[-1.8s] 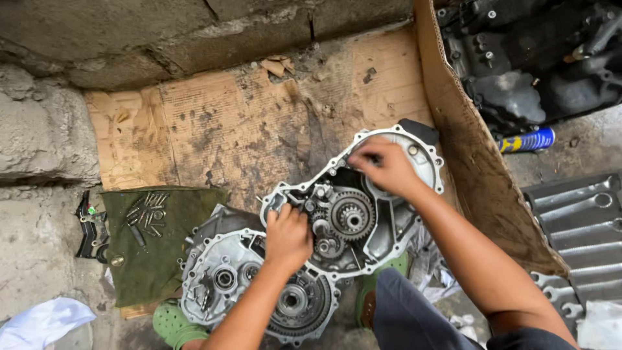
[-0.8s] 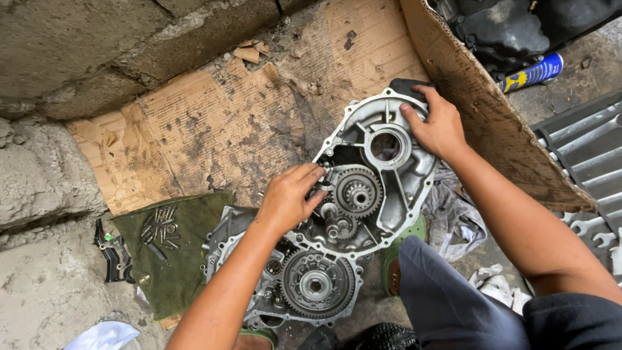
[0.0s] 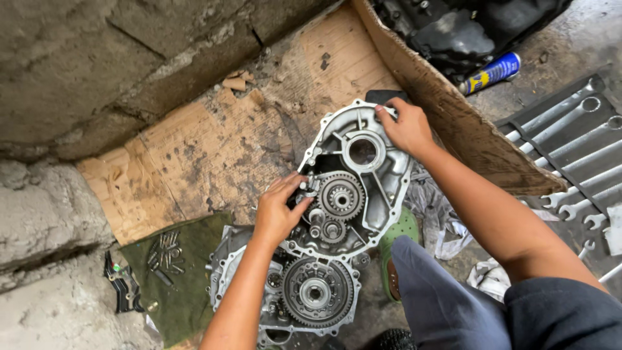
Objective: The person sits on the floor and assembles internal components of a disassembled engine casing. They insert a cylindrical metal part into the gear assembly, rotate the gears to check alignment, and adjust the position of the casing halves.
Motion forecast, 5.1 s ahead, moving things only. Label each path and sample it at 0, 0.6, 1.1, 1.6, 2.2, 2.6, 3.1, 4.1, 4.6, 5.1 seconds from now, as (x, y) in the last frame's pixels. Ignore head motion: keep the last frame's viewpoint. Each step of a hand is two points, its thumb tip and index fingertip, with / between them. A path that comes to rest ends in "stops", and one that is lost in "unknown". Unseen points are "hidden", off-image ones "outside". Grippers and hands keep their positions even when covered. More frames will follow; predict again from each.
silver gearbox casing half with gear shafts: (345, 183) (343, 184) (343, 184) (343, 183) (340, 184) (341, 197) (344, 193) (346, 190) (342, 190) (341, 191)
steel cylindrical gear shaft: (315, 231) (315, 231) (315, 231) (315, 231) (315, 231) (315, 231) (315, 231) (314, 214) (304, 224) (300, 224)
left hand: (311, 197)/(305, 179) (309, 199)/(303, 180) (308, 199)/(304, 179) (299, 205)/(286, 187) (266, 206)/(256, 204) (262, 187)/(250, 187) (265, 188)/(254, 187) (318, 194)/(314, 220) (292, 228)/(311, 218) (287, 195)/(298, 228)
right hand: (377, 109)/(387, 106) (374, 111)/(383, 108) (375, 110)/(384, 109) (375, 110)/(384, 108) (392, 118)/(404, 123) (413, 147)/(425, 155) (410, 138)/(416, 134) (412, 138)/(415, 142) (410, 140)/(415, 144) (409, 141)/(417, 147)

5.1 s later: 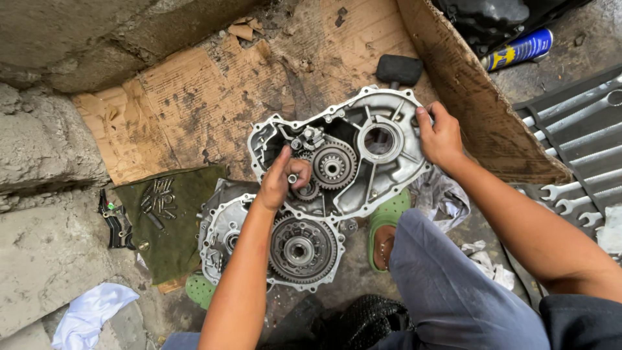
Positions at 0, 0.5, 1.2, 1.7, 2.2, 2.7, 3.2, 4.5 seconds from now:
silver gearbox casing half with gear shafts: (340, 156) (339, 157) (341, 157) (338, 160) (311, 165) (311, 165) (311, 164) (317, 161)
steel cylindrical gear shaft: (293, 179) (290, 181) (289, 180) (289, 180) (277, 188) (299, 184) (286, 187) (285, 184)
left hand: (282, 148)/(291, 185) (278, 193)/(300, 177) (245, 165)/(285, 169) (259, 189)/(266, 180) (257, 197)/(264, 186) (259, 200)/(266, 187) (261, 199)/(266, 187) (276, 194)/(265, 187)
right hand: (419, 110)/(426, 118) (419, 111)/(424, 119) (420, 111)/(425, 116) (400, 104)/(405, 97) (266, 166)/(302, 197) (307, 164)/(314, 185) (276, 169)/(310, 190) (287, 180)/(303, 188)

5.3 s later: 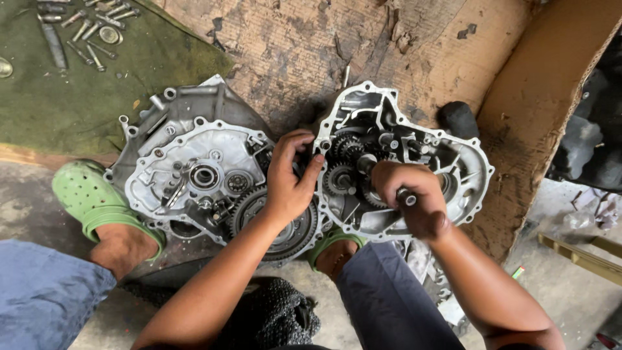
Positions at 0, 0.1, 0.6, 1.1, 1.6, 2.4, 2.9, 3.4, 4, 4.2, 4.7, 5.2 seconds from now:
silver gearbox casing half with gear shafts: (397, 165) (397, 165) (398, 168) (399, 171) (405, 177) (414, 180) (441, 194) (373, 159) stops
steel cylindrical gear shaft: (405, 196) (401, 193) (404, 198) (394, 192) (388, 182) (361, 169) (395, 181) (366, 176) (381, 181) (367, 177) (376, 176) (361, 171)
left hand: (321, 155)/(310, 137) (319, 157)/(309, 137) (309, 151)/(308, 136) (316, 148)/(309, 133) (325, 187)/(330, 164) (309, 165)/(313, 145) (355, 189)/(354, 154) (386, 161)/(355, 179) (390, 186)/(384, 180) (383, 162)/(362, 177) (398, 161)/(370, 178) (378, 148)/(354, 173)
right hand: (446, 220)/(394, 196) (417, 240)/(391, 201) (413, 224)/(385, 204) (418, 196)/(384, 196) (406, 196)/(379, 185) (358, 165)/(372, 170) (427, 206)/(412, 150) (467, 160)/(468, 155) (465, 163)/(462, 154) (464, 162)/(459, 155) (464, 165)/(462, 154) (466, 162)/(460, 150)

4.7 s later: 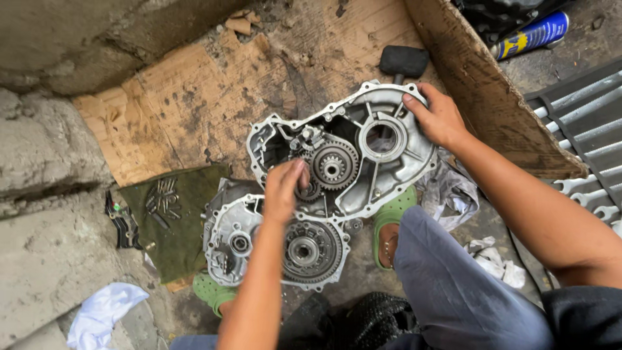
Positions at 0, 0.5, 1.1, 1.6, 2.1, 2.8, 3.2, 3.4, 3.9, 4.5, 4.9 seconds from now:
steel cylindrical gear shaft: (299, 178) (290, 182) (292, 182) (292, 182) (291, 185) (290, 183) (289, 186) (289, 186) (289, 182) stops
left hand: (300, 158)/(303, 180) (280, 163)/(294, 186) (288, 177)/(304, 186) (287, 186)/(301, 181) (301, 170)/(294, 191) (270, 185)/(297, 176) (276, 172)/(296, 188) (298, 176)/(290, 191) (275, 183)/(297, 177) (306, 169)/(292, 188) (290, 184)/(302, 181)
right hand: (406, 99)/(411, 89) (407, 97)/(411, 87) (411, 98)/(410, 93) (412, 97)/(413, 93) (412, 96)/(412, 87) (412, 98)/(413, 85) (412, 100)/(412, 85) (410, 100)/(412, 83) (408, 99)/(410, 81) (408, 101)/(411, 81) (348, 132)/(340, 123)

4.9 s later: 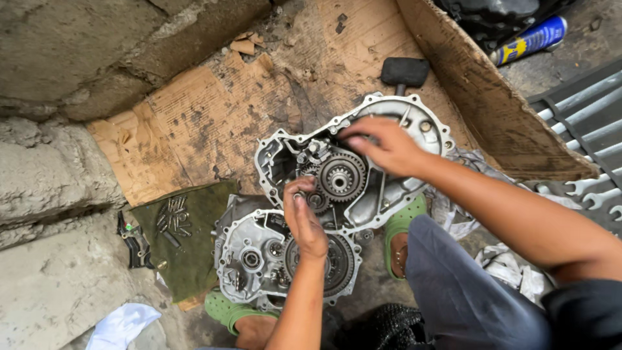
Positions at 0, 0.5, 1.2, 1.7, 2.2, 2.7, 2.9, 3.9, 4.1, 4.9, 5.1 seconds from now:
left hand: (300, 199)/(311, 195) (291, 175)/(305, 198) (282, 185)/(308, 195) (309, 169)/(305, 200) (294, 188)/(311, 191) (280, 175)/(302, 185) (264, 162)/(281, 155) (287, 150)/(298, 148) (277, 154)/(294, 150) (262, 151)/(296, 150) (267, 151)/(297, 150)
right hand: (354, 144)/(345, 136) (319, 140)/(310, 145) (319, 140)/(312, 146) (320, 138)/(311, 144) (295, 159)/(299, 152) (299, 147)/(299, 139) (352, 95)/(354, 89) (408, 96)/(413, 96) (384, 99)/(389, 89) (280, 203)/(290, 199) (279, 216)/(297, 205)

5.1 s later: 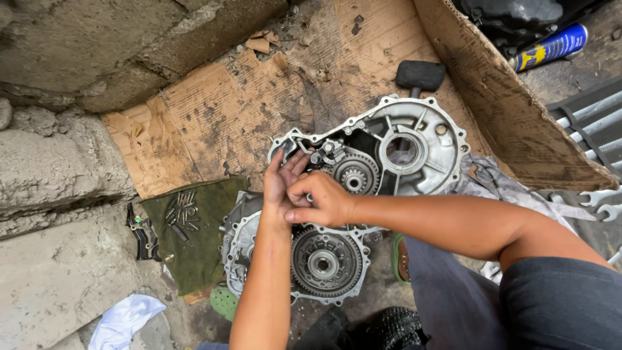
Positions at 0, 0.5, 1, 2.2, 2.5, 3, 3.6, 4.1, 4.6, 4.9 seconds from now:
silver gearbox casing half with gear shafts: (365, 169) (365, 169) (365, 169) (364, 167) (365, 168) (354, 185) (346, 192) (352, 161) (319, 156) (321, 163)
steel cylindrical gear shaft: (310, 197) (311, 197) (309, 198) (308, 194) (311, 195) (316, 181) (316, 181) (316, 181) (316, 181) (328, 174)
left hand: (280, 150)/(309, 150) (284, 152)/(307, 150) (287, 155)/(306, 151) (296, 191)/(312, 146) (295, 192)/(312, 151) (272, 176)/(259, 160) (261, 161)/(246, 144) (296, 150)/(287, 127) (300, 183)/(279, 180) (297, 187)/(268, 183)
right hand: (292, 215)/(310, 205) (294, 217)/(310, 205) (293, 218)/(311, 207) (293, 218)/(312, 205) (288, 212)/(309, 204) (321, 95)/(328, 94) (412, 164)/(458, 164) (403, 142)/(457, 129) (350, 84)/(372, 55) (313, 140)/(308, 172)

